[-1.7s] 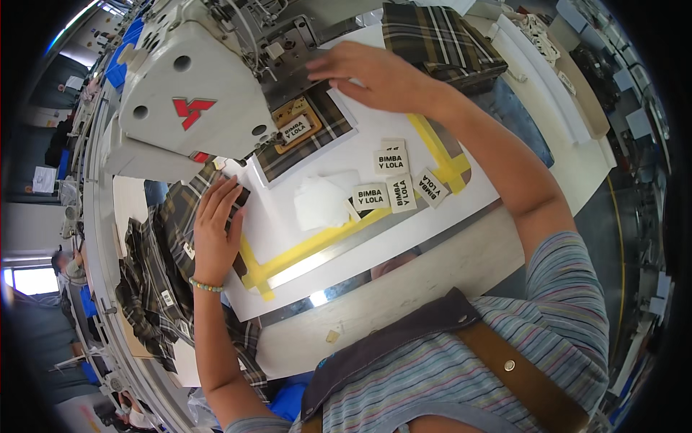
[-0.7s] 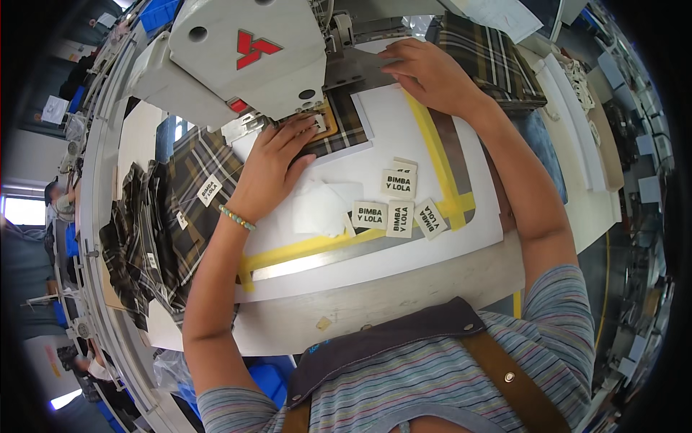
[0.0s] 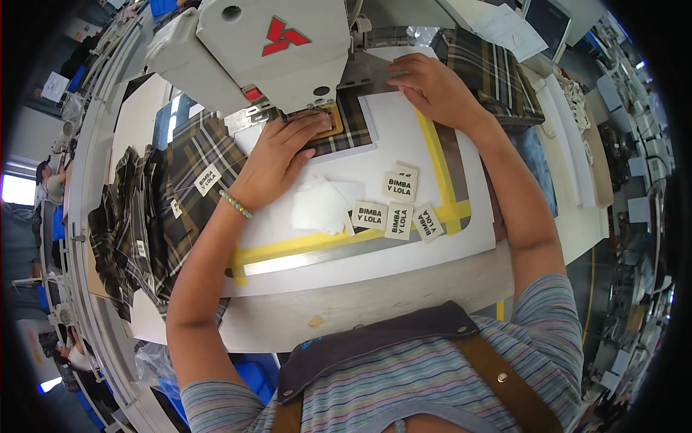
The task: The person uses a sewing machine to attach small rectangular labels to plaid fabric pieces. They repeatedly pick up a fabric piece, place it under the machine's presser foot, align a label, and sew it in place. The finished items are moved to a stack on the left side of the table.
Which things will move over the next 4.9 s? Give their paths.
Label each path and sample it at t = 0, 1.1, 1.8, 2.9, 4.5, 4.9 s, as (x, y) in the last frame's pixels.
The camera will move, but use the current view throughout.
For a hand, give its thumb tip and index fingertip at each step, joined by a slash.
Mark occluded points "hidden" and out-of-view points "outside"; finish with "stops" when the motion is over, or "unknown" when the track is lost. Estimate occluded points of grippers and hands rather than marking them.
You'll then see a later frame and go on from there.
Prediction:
plaid fabric piece with label: (330, 126) (330, 126) (320, 133) (328, 128) (240, 149) (225, 160)
left hand: (306, 152)/(323, 125) (307, 153)/(321, 128) (264, 157)/(266, 134) (297, 153)/(285, 145) (249, 161)/(235, 131) (277, 161)/(277, 149)
right hand: (404, 88)/(394, 83) (409, 91)/(397, 85) (376, 133)/(358, 120) (374, 154)/(385, 137) (562, 410)/(546, 428) (343, 188)/(348, 173)

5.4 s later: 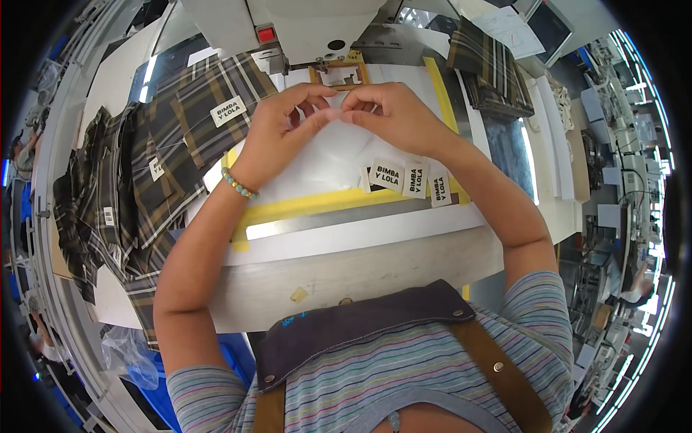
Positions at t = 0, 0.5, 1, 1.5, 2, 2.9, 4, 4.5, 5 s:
plaid fabric piece: (488, 63) (488, 63) (488, 63) (488, 63) (488, 63) (488, 63) (395, 74) (397, 76) (337, 86)
thin white backing sheet: (334, 117) (336, 127) (347, 100) (341, 79) (342, 79) (343, 80) (339, 76) (339, 76) hidden
left hand: (327, 115)/(331, 102) (325, 116)/(322, 111) (326, 129)/(328, 110) (330, 137)/(329, 105) (332, 141)/(330, 101) (343, 142)/(334, 93) (352, 128)/(360, 112) (365, 121)/(372, 108) (296, 122)/(305, 111)
right hand: (343, 119)/(342, 119) (358, 123)/(356, 121) (370, 94)/(377, 93) (381, 103)/(374, 85) (358, 132)/(354, 95) (412, 87)/(412, 72) (382, 116)/(374, 107) (403, 116)/(395, 105) (394, 109)/(383, 99)

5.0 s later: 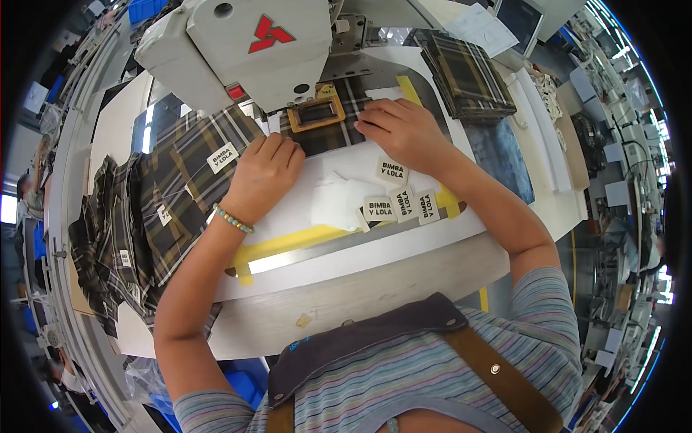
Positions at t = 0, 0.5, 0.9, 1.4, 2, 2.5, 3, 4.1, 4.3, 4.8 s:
BIMBA Y LOLA label: (393, 170) (393, 170) (393, 170) (393, 170) (393, 170) (389, 167) (334, 153) (341, 120) (339, 123) (318, 117)
left hand: (286, 161)/(293, 149) (281, 186)/(287, 151) (272, 186)/(276, 161) (272, 188)/(281, 160) (271, 187)/(279, 161) (277, 189)/(283, 164) (329, 159)/(325, 156) (312, 155)/(312, 144) (309, 152)/(309, 138) (318, 165)/(320, 137)
right hand: (377, 135)/(364, 127) (377, 154)/(364, 130) (382, 145)/(368, 119) (379, 160)/(369, 135) (391, 141)/(379, 122) (393, 155)/(397, 149) (346, 145)/(345, 137) (352, 117)/(348, 112) (350, 118)/(346, 113) (326, 107)/(324, 105)

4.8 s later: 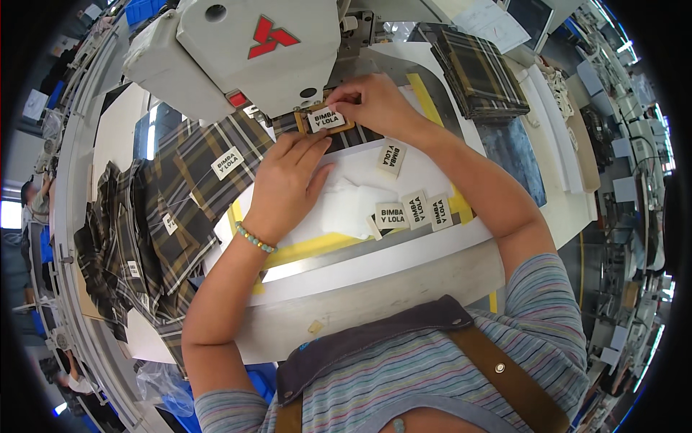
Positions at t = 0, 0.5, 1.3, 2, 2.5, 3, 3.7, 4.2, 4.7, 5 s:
left hand: (327, 169)/(328, 140) (324, 167)/(321, 133) (324, 165)/(321, 131) (307, 155)/(301, 140) (304, 166)/(301, 133) (303, 168)/(300, 134) (284, 172)/(284, 140) (252, 173)/(255, 155) (301, 163)/(309, 136) (306, 155)/(313, 126)
right hand: (333, 108)/(331, 105) (332, 110)/(329, 107) (361, 120)/(345, 122) (342, 130)/(318, 130) (340, 126)/(318, 128) (339, 127)/(318, 130) (333, 113)/(313, 117) (393, 78)/(377, 73) (406, 76)/(392, 70) (408, 76)/(395, 72)

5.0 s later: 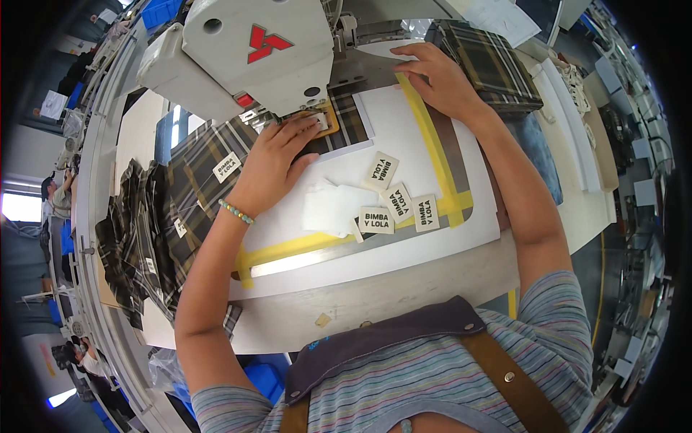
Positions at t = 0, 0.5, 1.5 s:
left hand: (309, 156)/(316, 128) (310, 155)/(318, 127) (289, 145)/(292, 122)
right hand: (411, 74)/(398, 70) (413, 75)/(399, 72) (398, 90)/(383, 79)

